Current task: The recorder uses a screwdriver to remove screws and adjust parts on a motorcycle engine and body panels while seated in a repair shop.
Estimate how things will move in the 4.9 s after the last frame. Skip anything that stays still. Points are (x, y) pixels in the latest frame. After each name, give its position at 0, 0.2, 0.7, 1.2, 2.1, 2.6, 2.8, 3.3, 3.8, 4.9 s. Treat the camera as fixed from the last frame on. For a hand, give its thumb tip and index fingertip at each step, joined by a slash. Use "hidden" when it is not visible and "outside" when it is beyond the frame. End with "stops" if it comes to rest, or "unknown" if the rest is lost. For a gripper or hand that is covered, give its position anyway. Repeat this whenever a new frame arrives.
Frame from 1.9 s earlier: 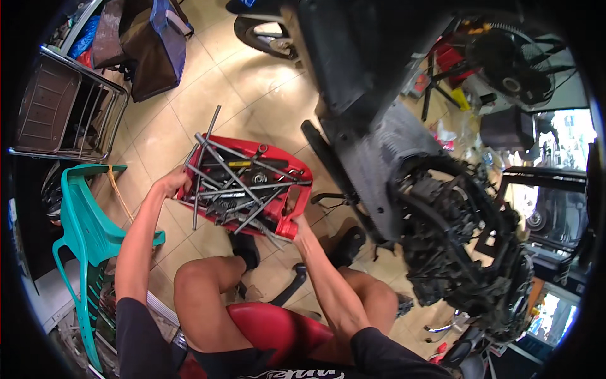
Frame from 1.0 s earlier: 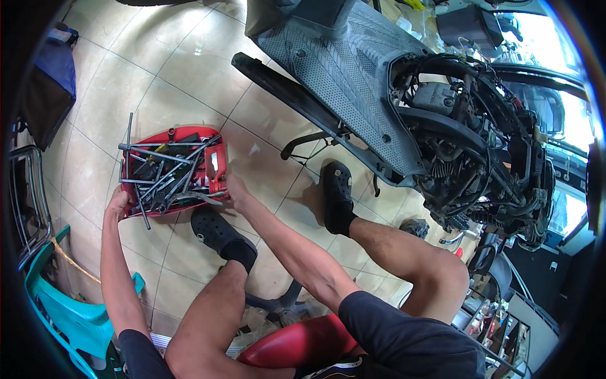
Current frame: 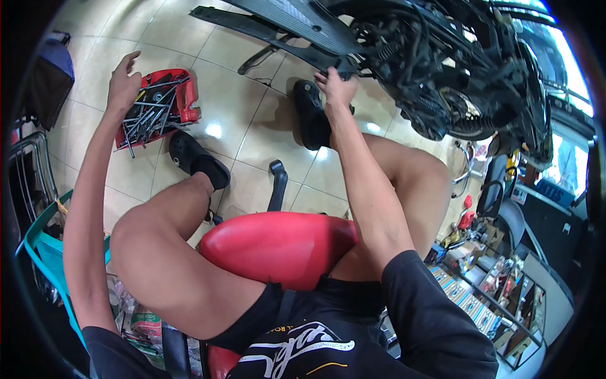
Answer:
left hand: (136, 72)/(138, 50) (175, 69)/(192, 52) (284, 50)/(269, 60) (288, 50)/(295, 52) (291, 47)/(293, 50) (289, 53)/(290, 55) (287, 52)/(288, 54) (262, 66)/(262, 66) (162, 135)/(156, 144) (174, 74)/(170, 61)
right hand: (331, 67)/(345, 67) (325, 65)/(336, 66) (322, 66)/(335, 64) (340, 71)/(330, 66) (343, 71)/(332, 54) (329, 61)/(329, 50) (330, 62)/(330, 51) (333, 69)/(321, 58) (333, 66)/(326, 53) (167, 145)/(166, 146)

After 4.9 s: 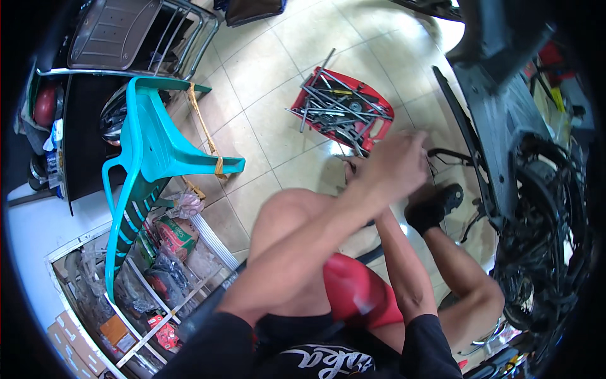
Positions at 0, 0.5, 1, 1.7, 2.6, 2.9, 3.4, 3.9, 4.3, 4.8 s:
green and black handled screwdriver: hidden hidden hidden hidden (448, 349) (452, 285) (425, 230) (430, 212) (430, 209) (432, 207)
left hand: (427, 152)/(428, 134) (449, 98)/(435, 65) (454, 106)/(439, 71) (465, 81)/(452, 34) (541, 311)/(539, 300) (523, 251)/(519, 247) (460, 196)/(461, 192) (460, 174)/(462, 177) stops
right hand: (347, 161)/(343, 159) (298, 119)/(302, 114) (300, 119)/(303, 115) (310, 108)/(310, 106) (506, 321)/(497, 306) (449, 279)/(438, 269) (425, 232)/(422, 227) (433, 210)/(430, 206) stops

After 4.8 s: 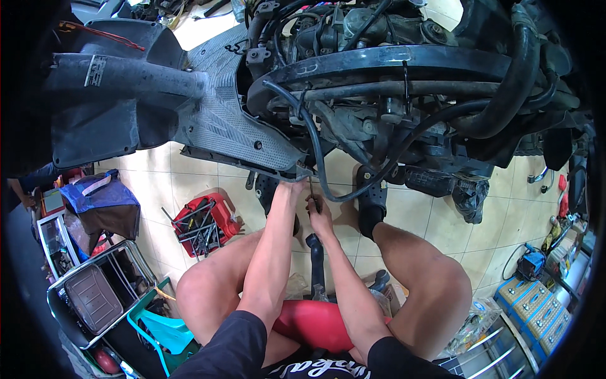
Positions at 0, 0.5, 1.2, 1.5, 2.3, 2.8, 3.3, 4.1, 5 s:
green and black handled screwdriver: (312, 199) (301, 209) (304, 212) (304, 212) (299, 212) stops
right hand: (311, 200)/(309, 200) (301, 204)/(294, 201) (291, 210)/(295, 220) (291, 216)/(298, 221) (294, 216)/(296, 211) (310, 215)/(298, 215) (301, 218)/(296, 217) (311, 210)/(297, 220) (290, 216)/(290, 220)

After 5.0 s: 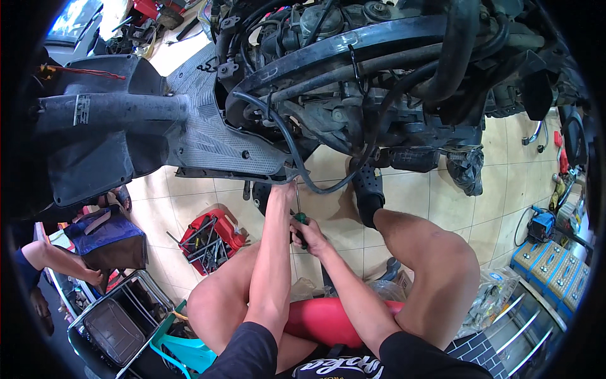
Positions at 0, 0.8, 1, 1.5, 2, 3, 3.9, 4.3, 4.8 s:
green and black handled screwdriver: (300, 217) (327, 221) (329, 219) (330, 220) (322, 219) (304, 216) (293, 215) (296, 216) (301, 212)
left hand: (285, 162)/(291, 160) (289, 154)/(297, 149) (283, 159)/(290, 151) (282, 156)/(289, 153) (276, 160)/(278, 162) (278, 161)/(276, 169) (283, 166)/(281, 171) (285, 165)/(283, 170) (287, 162)/(285, 167)
right hand: (290, 218)/(291, 223) (320, 221)/(325, 225) (320, 221)/(325, 222) (323, 221)/(328, 226) (317, 221)/(321, 223) (298, 215)/(301, 215) (285, 219)/(287, 221) (288, 215)/(296, 216) (296, 211)/(292, 221)

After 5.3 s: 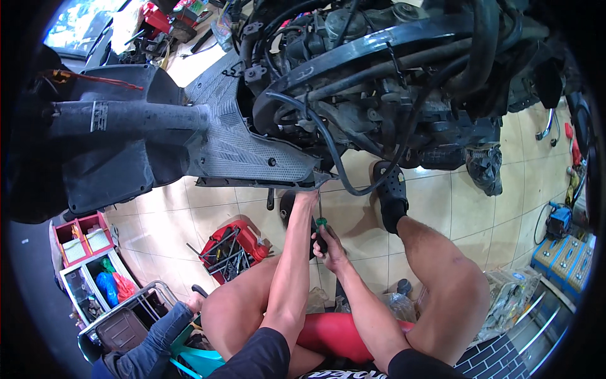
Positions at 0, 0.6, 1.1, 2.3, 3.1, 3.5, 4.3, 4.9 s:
green and black handled screwdriver: (321, 223) (320, 227) (321, 224) (327, 225) (328, 226) (324, 226) (441, 231) (562, 125)
left hand: (312, 173)/(311, 177) (316, 176)/(316, 179) (319, 177)/(320, 179) (319, 176)/(320, 179) (324, 171)/(323, 175) (325, 173)/(318, 173) (363, 198)/(375, 197) (397, 114)/(418, 98)
right hand: (322, 228)/(317, 227) (328, 222)/(312, 232) (328, 226)/(315, 229) (333, 217)/(323, 230) (328, 218)/(323, 221) (332, 221)/(321, 239) (456, 252)/(467, 233) unknown

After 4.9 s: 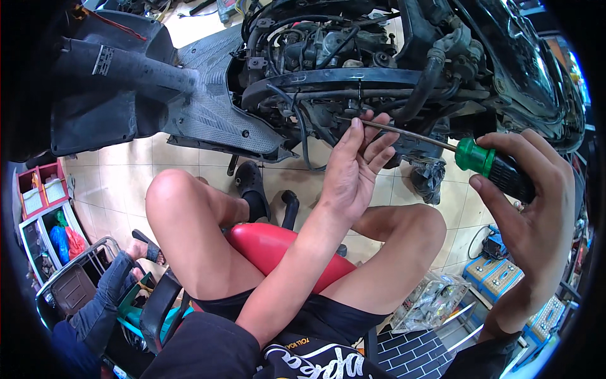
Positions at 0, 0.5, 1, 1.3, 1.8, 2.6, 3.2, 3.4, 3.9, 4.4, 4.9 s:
green and black handled screwdriver: (466, 153) (472, 134) (476, 129) (475, 124) (471, 125) (467, 130) (463, 125) (461, 127) (457, 133) (470, 146) (472, 139)
left hand: (354, 121)/(371, 114) (354, 121)/(371, 115) (355, 119)/(373, 113) (359, 118)/(374, 113) (358, 120)/(371, 118) (369, 110)/(387, 109) (368, 110)/(383, 109) (367, 109)/(381, 108) (363, 112)/(376, 111) (368, 117)/(385, 116) (369, 117)/(387, 114)
right hand: (485, 183)/(495, 148) (488, 159)/(497, 108) (497, 160)/(504, 116) (493, 150)/(498, 110) (492, 139)/(504, 109) (506, 150)/(483, 110) (499, 149)/(496, 120) (500, 134)/(494, 99) (509, 170)/(494, 115) (490, 169)/(508, 134) (496, 156)/(510, 133)

